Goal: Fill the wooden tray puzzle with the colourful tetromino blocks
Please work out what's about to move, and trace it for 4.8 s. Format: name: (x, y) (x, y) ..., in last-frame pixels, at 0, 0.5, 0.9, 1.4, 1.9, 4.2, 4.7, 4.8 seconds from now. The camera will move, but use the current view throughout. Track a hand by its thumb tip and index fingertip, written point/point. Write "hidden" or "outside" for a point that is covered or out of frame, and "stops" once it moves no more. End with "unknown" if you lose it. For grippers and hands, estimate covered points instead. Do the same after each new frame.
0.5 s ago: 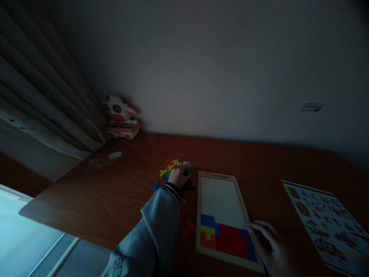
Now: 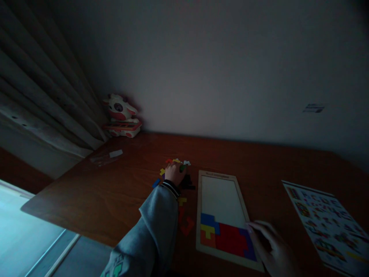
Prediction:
green tetromino blocks: (182, 168) (186, 168) (182, 167) (186, 169) (192, 168) (177, 173) stops
left hand: (185, 168)/(183, 166) (189, 170)/(187, 166) (185, 167)/(183, 164) (190, 170)/(187, 168) (192, 171)/(192, 166) (177, 188)/(177, 186) (178, 190)/(176, 188) unknown

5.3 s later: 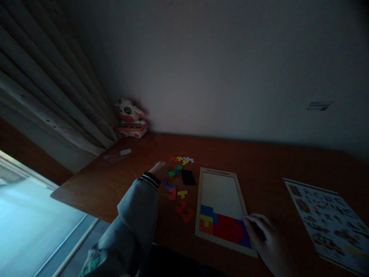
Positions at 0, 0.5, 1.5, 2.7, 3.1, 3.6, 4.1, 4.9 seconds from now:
green tetromino blocks: (178, 169) (178, 169) hidden (186, 161) (213, 170) (216, 180) (215, 181) (213, 182)
left hand: (171, 177)/(174, 173) (173, 176)/(173, 174) (184, 168)/(181, 165) (191, 166)/(188, 161) (213, 176)/(213, 172) (217, 187)/(220, 187) stops
right hand: (247, 223)/(245, 221) (246, 223)/(244, 220) (247, 222)/(244, 219) (250, 219)/(246, 213) (213, 185)/(214, 167) (216, 188)/(212, 175) (217, 190)/(213, 179) (217, 190)/(214, 181)

